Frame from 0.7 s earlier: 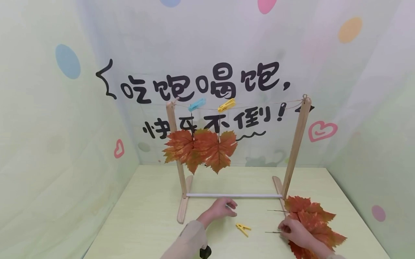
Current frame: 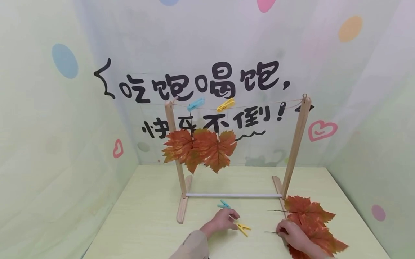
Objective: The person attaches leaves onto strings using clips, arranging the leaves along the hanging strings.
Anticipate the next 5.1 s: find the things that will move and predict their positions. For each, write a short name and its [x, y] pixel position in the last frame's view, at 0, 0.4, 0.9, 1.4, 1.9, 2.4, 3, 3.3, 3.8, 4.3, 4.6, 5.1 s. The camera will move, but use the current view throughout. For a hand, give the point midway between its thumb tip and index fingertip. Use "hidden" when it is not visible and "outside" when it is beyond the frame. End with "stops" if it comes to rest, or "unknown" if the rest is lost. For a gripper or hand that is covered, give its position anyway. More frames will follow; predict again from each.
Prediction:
orange-red maple leaf: [314, 240] [309, 238] [297, 233] [283, 227] [271, 224] [271, 223] [272, 222] [270, 219] [266, 214] [263, 206] [264, 195] [260, 183]
yellow clothespin: [243, 229] [243, 229] [243, 229] [245, 227] [246, 226] [245, 223] [236, 206] [236, 195] [238, 178] [238, 161] [238, 149] [240, 127]
left hand: [231, 222] [235, 224] [238, 229] [239, 230] [242, 229] [241, 224] [232, 203] [231, 190] [231, 173] [230, 158] [229, 147] [228, 125]
right hand: [269, 232] [267, 221] [264, 207] [258, 196] [255, 192] [256, 191] [257, 190] [255, 189] [251, 184] [248, 177] [249, 167] [246, 154]

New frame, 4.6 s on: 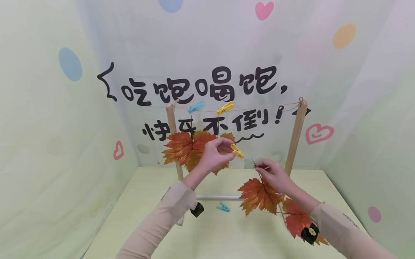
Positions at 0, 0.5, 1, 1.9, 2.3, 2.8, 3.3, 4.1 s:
orange-red maple leaf: [261, 195] [258, 183] [255, 170] [248, 152] [245, 151] [242, 150] stops
yellow clothespin: [237, 151] [238, 129] [238, 106] [242, 99] [242, 101] [242, 100] [242, 101] [242, 104]
left hand: [228, 149] [228, 128] [228, 104] [233, 96] [232, 97] [232, 97] [231, 97] [232, 100]
right hand: [247, 168] [244, 156] [244, 143] [241, 125] [239, 123] stops

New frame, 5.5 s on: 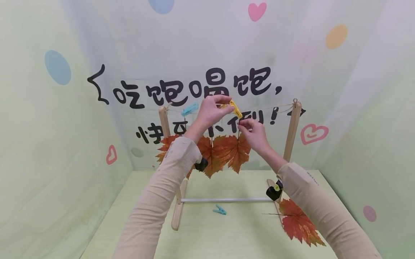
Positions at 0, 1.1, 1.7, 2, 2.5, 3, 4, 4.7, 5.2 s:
left hand: [225, 104] [227, 101] [226, 98] [227, 100] [227, 110] [226, 120] [220, 155] [216, 181] [213, 190]
right hand: [231, 125] [230, 128] [229, 128] [233, 128] [241, 133] [250, 140] [261, 170] [265, 196] [267, 208]

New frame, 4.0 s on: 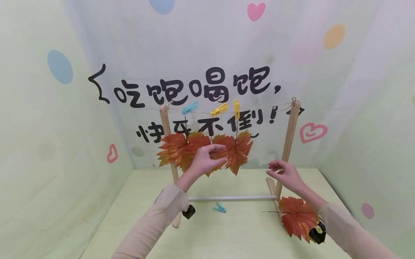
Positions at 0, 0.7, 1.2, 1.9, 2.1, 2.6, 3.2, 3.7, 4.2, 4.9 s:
orange-red maple leaf: [300, 218] [300, 218] [300, 218] [303, 215] [302, 223] [292, 224] [286, 224] [285, 225] [283, 219] [285, 200]
blue clothespin: [220, 208] [220, 208] [220, 208] [220, 208] [220, 208] [220, 208] [220, 207] [220, 210] [218, 211] [222, 198]
left hand: [220, 154] [216, 179] [213, 188] [213, 197] [212, 199] [212, 201] [210, 206] [209, 209] [207, 212] [212, 195]
right hand: [260, 168] [264, 193] [267, 206] [264, 211] [263, 209] [260, 204] [256, 203] [256, 204] [255, 198] [257, 180]

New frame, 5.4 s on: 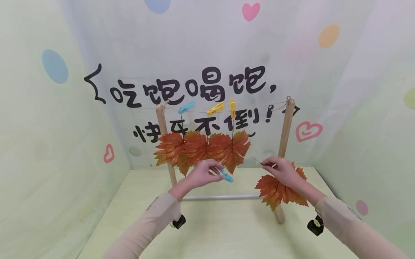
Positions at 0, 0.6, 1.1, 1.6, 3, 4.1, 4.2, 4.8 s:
orange-red maple leaf: [281, 187] [277, 179] [274, 172] [270, 163] [257, 146] [254, 146] stops
blue clothespin: [226, 175] [235, 146] [245, 128] [247, 114] [252, 100] [255, 102] stops
left hand: [217, 173] [227, 145] [233, 127] [235, 113] [240, 98] [244, 98] stops
right hand: [254, 167] [254, 154] [254, 145] [254, 135] [251, 117] stops

